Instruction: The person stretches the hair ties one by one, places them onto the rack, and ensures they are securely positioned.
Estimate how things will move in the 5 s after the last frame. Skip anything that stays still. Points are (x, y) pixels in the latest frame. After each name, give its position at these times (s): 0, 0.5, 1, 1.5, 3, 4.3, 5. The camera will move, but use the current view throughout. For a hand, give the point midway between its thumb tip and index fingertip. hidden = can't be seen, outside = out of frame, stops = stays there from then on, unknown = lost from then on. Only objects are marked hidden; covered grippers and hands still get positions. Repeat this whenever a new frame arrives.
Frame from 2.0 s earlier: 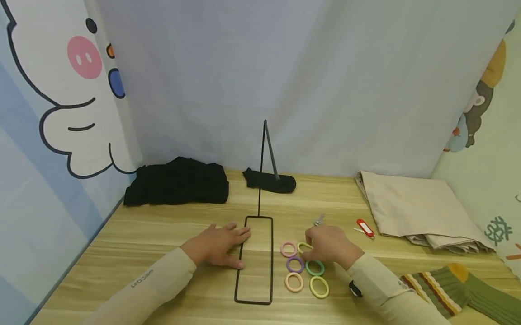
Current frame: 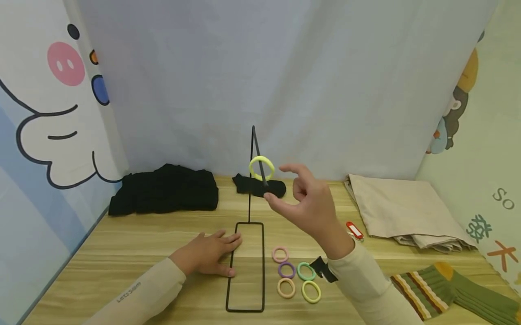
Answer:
pink hair tie: (280, 255) (280, 255) (280, 255) (280, 255) (267, 251) (260, 171) (260, 171)
right hand: (268, 182) (275, 216) (280, 245) (279, 251) (266, 244) (268, 178) (274, 206)

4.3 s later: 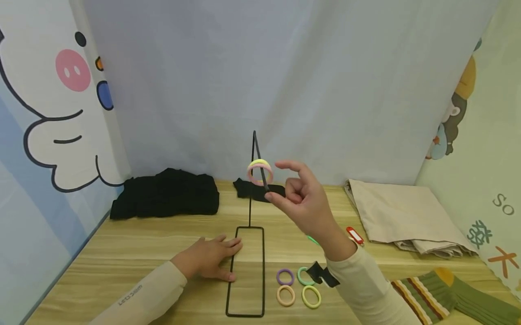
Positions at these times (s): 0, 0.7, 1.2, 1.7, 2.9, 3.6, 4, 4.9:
purple hair tie: (285, 277) (285, 277) (285, 277) (286, 277) (276, 257) (275, 226) (268, 190) (261, 177)
right hand: (268, 182) (275, 209) (274, 236) (281, 271) (271, 252) (270, 222) (264, 191) (267, 201)

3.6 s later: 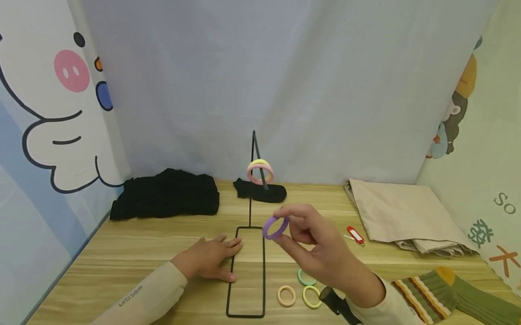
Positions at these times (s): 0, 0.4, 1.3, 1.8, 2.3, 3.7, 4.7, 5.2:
purple hair tie: (275, 227) (268, 191) (261, 177) stops
mint green hair tie: (307, 277) (307, 277) (307, 277) (307, 277) (307, 277) (305, 276) (283, 248) (273, 205)
right hand: (270, 223) (264, 191) (267, 201) (271, 223) (287, 248) (302, 272) (278, 245) (270, 203)

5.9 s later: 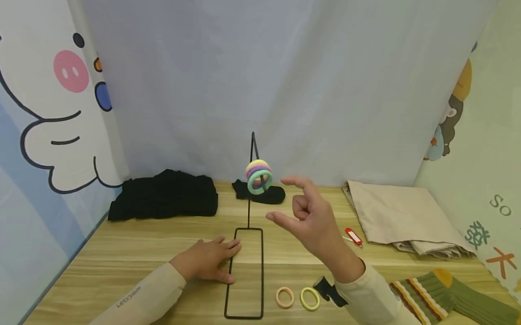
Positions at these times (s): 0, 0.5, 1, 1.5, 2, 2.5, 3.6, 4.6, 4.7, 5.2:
peach hair tie: (284, 297) (284, 297) (284, 297) (284, 297) (284, 295) (275, 282) (269, 192) (262, 186) stops
right hand: (270, 198) (268, 226) (272, 264) (279, 290) (279, 290) (270, 278) (265, 195) (276, 227) (278, 231) (288, 263)

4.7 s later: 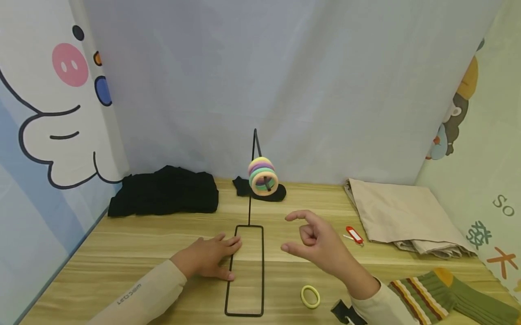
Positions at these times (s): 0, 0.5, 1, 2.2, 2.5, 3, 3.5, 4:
yellow hair tie: (310, 297) (310, 297) (310, 297) (290, 274) (281, 260) (272, 229) (269, 194) (265, 188)
right hand: (279, 230) (289, 262) (303, 289) (283, 271) (276, 257) (270, 226) (268, 195) unknown

